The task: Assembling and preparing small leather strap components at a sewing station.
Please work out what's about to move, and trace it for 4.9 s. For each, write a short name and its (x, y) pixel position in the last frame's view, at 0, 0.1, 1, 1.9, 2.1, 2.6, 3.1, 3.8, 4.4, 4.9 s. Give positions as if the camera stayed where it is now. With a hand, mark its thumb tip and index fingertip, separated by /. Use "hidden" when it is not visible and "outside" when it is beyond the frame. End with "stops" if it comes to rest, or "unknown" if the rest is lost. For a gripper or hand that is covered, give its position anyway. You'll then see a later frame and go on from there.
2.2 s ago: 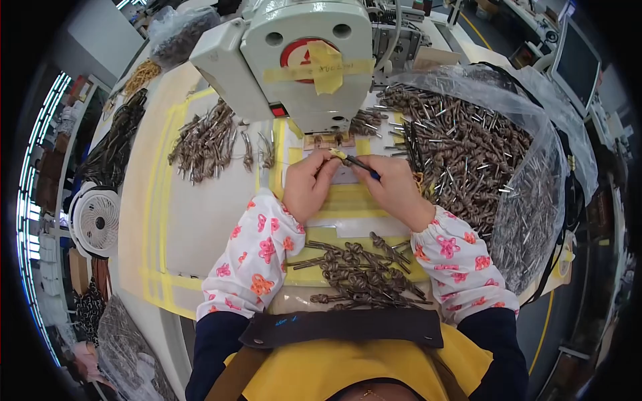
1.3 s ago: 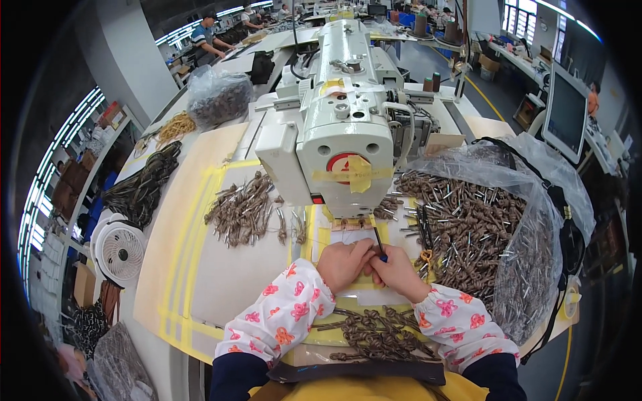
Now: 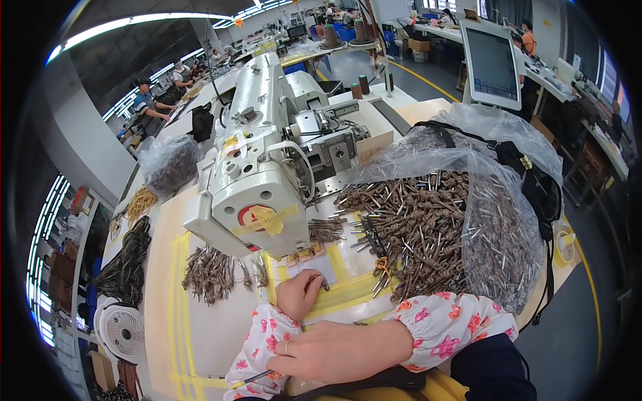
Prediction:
blue-handled screwdriver with yellow-taped tip: (256, 378) (274, 347) (328, 271) (333, 273) (330, 272) stops
brown knotted cord with metal tips: (323, 283) (314, 284) (311, 270) (312, 256) (309, 253) stops
left hand: (321, 280)/(317, 277) (323, 283)/(316, 278) (314, 277)/(308, 268) (312, 261)/(309, 256) (308, 262)/(306, 257) (308, 268)/(309, 254) (308, 272)/(309, 250) (305, 272)/(309, 254) stops
right hand: (301, 368)/(277, 361) (318, 349)/(302, 341) (343, 285)/(336, 273) (343, 282)/(337, 272) (339, 281)/(333, 271) (335, 276)/(330, 266) (333, 273)/(328, 261) (331, 278)/(327, 269) stops

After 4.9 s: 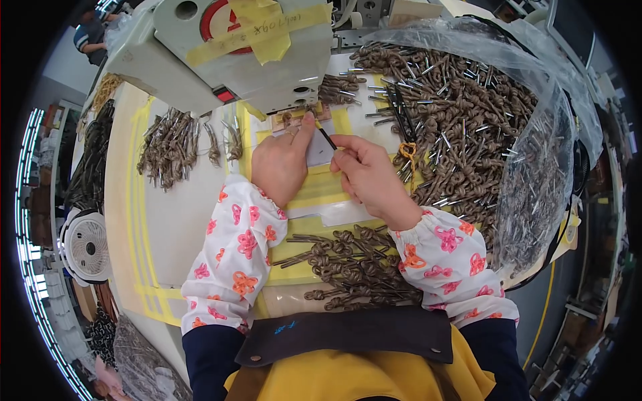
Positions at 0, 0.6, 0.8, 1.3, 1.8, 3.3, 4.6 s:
blue-handled screwdriver with yellow-taped tip: (330, 141) (325, 134) (330, 140) (332, 140) (333, 133) (366, 151) (381, 137)
brown knotted cord with metal tips: (310, 110) (311, 110) (312, 118) hidden hidden (335, 116) (294, 156)
left hand: (295, 146)/(310, 116) (300, 140)/(310, 114) (303, 145)/(310, 121) (306, 147)/(311, 119) (309, 142)/(313, 113) (332, 143)/(336, 116) (282, 170)/(281, 162)
right hand: (336, 154)/(330, 140) (335, 149)/(328, 134) (337, 151)/(329, 140) (339, 151)/(332, 138) (340, 143)/(335, 131) (373, 159)/(365, 158) (394, 143)/(400, 132)

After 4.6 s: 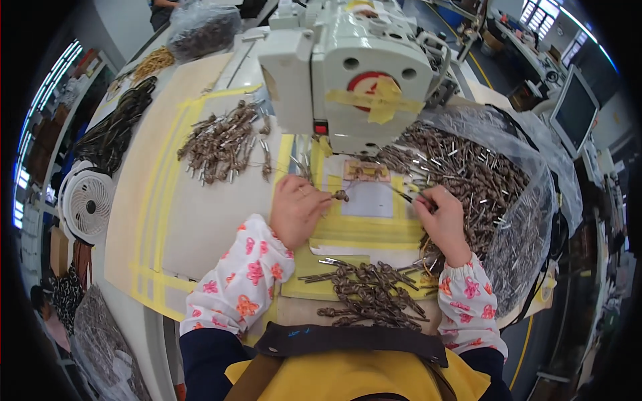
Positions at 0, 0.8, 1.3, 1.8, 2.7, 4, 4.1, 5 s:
blue-handled screwdriver with yellow-taped tip: (407, 197) (407, 205) (376, 215) (389, 215) (416, 188) (361, 241) (363, 238) (357, 236)
black thread snips: (425, 200) (398, 190) (376, 196) (383, 191) (419, 179) (419, 186) stops
brown knotted cord with metal tips: (340, 195) (341, 199) (337, 195) (299, 173) hidden hidden hidden hidden
brown knotted cord with metal tips: hidden hidden hidden hidden (340, 268) (350, 223) (352, 220) (350, 218)
left hand: (326, 204)/(328, 197) (323, 208)/(330, 198) (316, 200)/(322, 193) (285, 179)/(286, 171) (340, 277)/(344, 264) (275, 144)/(274, 140) (271, 145)/(272, 140) (308, 155)/(310, 149)
right hand: (417, 204)/(422, 197) (393, 213)/(394, 199) (375, 209)/(381, 193) (382, 204)/(387, 190) (419, 187)/(422, 181) (361, 225)/(361, 221) stops

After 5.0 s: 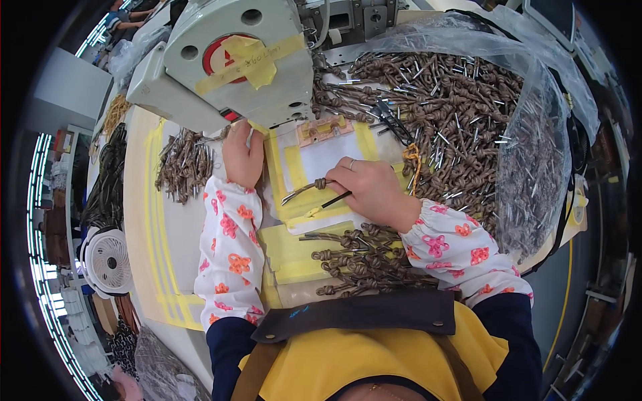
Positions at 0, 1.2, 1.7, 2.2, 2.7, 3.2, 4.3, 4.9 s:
blue-handled screwdriver with yellow-taped tip: (334, 200) (339, 169) (344, 153) (345, 122) (340, 164) stops
brown knotted cord with metal tips: (320, 183) (318, 171) (320, 158) (317, 138) stops
left hand: (261, 134)/(262, 127) (310, 180)/(306, 170) (317, 159)/(313, 151) (311, 138)/(309, 134) (308, 142)/(309, 133) (305, 145)/(311, 134) (302, 162)/(309, 137) (298, 165)/(312, 138)
right hand: (334, 185)/(332, 180) (327, 177)/(329, 177) (323, 161)/(322, 174) (347, 139)/(349, 121) (348, 181)/(339, 164) (344, 183)/(338, 165) (337, 178)/(331, 164) (344, 176)/(337, 165)

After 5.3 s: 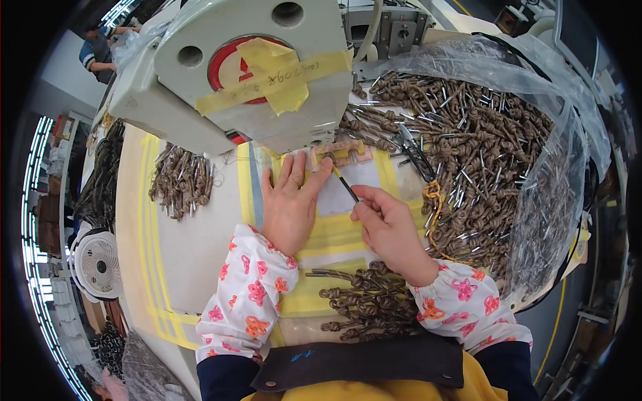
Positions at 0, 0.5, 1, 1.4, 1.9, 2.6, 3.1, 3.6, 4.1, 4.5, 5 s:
blue-handled screwdriver with yellow-taped tip: (349, 189) (343, 174) (341, 180) (342, 180) (340, 182) (337, 187) (351, 209) (358, 186) (372, 169) (362, 180) (351, 179)
brown knotted cord with metal tips: (328, 156) (329, 148) hidden hidden hidden (310, 153) (303, 158) (337, 205) (345, 195) (339, 193) (323, 154)
left hand: (310, 185)/(324, 159) (310, 176)/(324, 150) (302, 179)/(321, 152) (304, 179)/(322, 152) (303, 180)/(320, 154) (296, 181)/(309, 155) (299, 170)/(296, 157) (327, 204)/(329, 185) (336, 209)/(337, 186) (337, 200)/(332, 185) (326, 177)/(323, 162)
right hand: (357, 206)/(349, 192) (354, 194)/(345, 182) (348, 198)/(343, 182) (349, 197)/(345, 182) (346, 199)/(342, 182) (341, 200)/(335, 186) (338, 215)/(346, 213) (347, 208)/(350, 198) (353, 188)/(351, 188) (348, 197)/(347, 189) (341, 195)/(335, 197)

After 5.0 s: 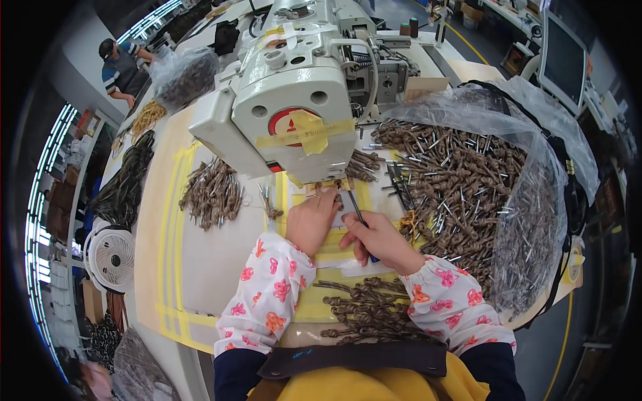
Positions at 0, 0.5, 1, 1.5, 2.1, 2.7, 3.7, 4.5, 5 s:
left hand: (337, 207)/(336, 194) (335, 192)/(335, 184) (333, 197)/(336, 182) (327, 206)/(336, 183) (329, 208)/(337, 184) (329, 207)/(337, 183) (330, 210)/(338, 184) (331, 208)/(337, 185) (333, 205)/(337, 184)
right hand: (349, 221)/(343, 224) (361, 230)/(356, 215) (354, 223)/(350, 211) (358, 224)/(355, 209) (356, 216)/(352, 202) stops

